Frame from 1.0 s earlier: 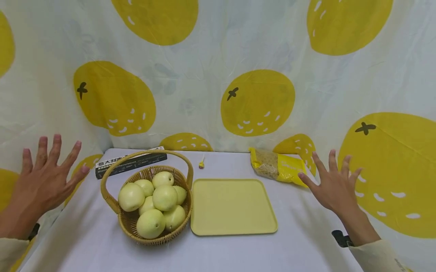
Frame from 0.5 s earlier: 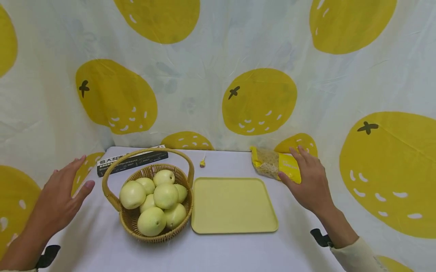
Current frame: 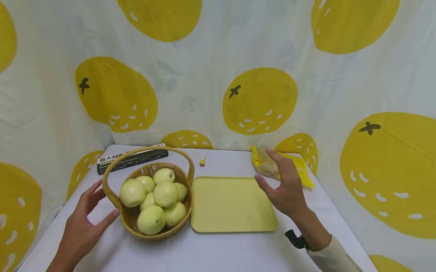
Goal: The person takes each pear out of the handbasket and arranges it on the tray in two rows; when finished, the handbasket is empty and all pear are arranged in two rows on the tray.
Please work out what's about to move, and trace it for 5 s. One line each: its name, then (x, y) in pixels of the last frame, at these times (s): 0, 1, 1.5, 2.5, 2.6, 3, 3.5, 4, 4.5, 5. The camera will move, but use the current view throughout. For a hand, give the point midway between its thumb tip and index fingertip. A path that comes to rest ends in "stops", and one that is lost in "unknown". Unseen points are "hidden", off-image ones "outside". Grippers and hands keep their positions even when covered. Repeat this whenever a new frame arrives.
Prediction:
pale yellow pear: (166, 194) (166, 194) (166, 194) (166, 194) (165, 194) (166, 194) (166, 194) (172, 189) (184, 187) (205, 181)
left hand: (113, 195) (120, 205) (122, 205) (124, 213) stops
right hand: (266, 165) (214, 178) (191, 185) (167, 195) (167, 194) (166, 192) (167, 192) (173, 189) (186, 187) (208, 181)

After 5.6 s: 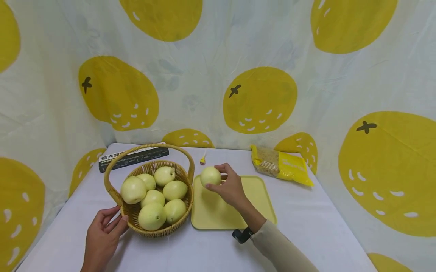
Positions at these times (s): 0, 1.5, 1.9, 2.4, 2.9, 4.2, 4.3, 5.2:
pale yellow pear: (211, 178) (201, 178) stops
right hand: (214, 177) (204, 179) (205, 176) (208, 173) (208, 169) (162, 202) (159, 204) (149, 216)

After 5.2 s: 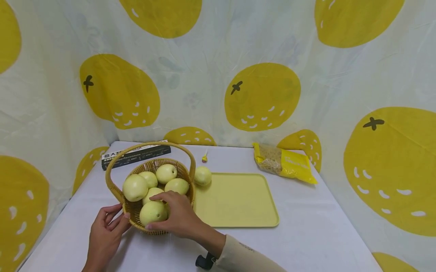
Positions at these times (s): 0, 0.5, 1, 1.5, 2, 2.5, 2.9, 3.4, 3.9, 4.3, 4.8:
pale yellow pear: (154, 215) (154, 215) (166, 206) (184, 198) (203, 189) (218, 184) (223, 179) stops
right hand: (150, 214) (151, 213) (165, 205) (185, 197) (205, 189) (220, 183) (226, 178) stops

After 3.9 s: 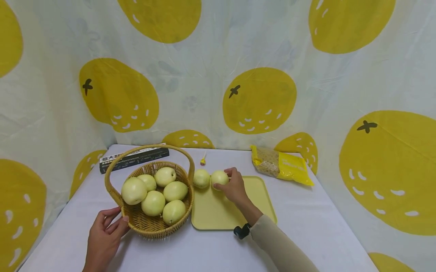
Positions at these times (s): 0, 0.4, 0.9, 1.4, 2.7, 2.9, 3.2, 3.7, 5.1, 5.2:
right hand: (224, 179) (226, 179) (227, 179) (227, 178) (226, 178) (227, 177) (228, 176) (227, 172) (173, 183) (169, 184)

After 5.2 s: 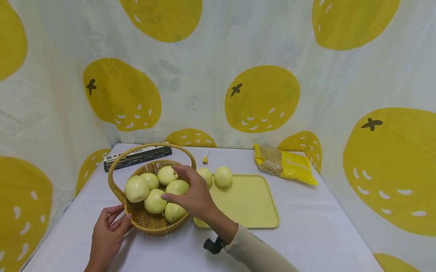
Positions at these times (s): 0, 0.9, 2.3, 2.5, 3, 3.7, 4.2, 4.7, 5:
pale yellow pear: (137, 189) (137, 189) (137, 191) (136, 192) (136, 193) (143, 188) (165, 185) (187, 181) (202, 178)
right hand: (170, 182) (147, 182) (138, 188) (137, 190) (136, 191) (145, 187) (167, 185) (190, 181) (206, 178)

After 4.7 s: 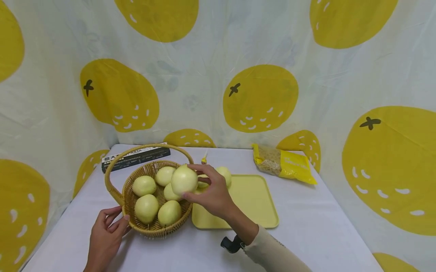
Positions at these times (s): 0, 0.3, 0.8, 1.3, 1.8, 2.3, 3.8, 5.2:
pale yellow pear: (185, 181) (200, 179) (222, 177) (239, 176) (245, 178) (241, 180) stops
right hand: (188, 182) (204, 178) (228, 176) (244, 176) (249, 176) (246, 177) (245, 176) (241, 170)

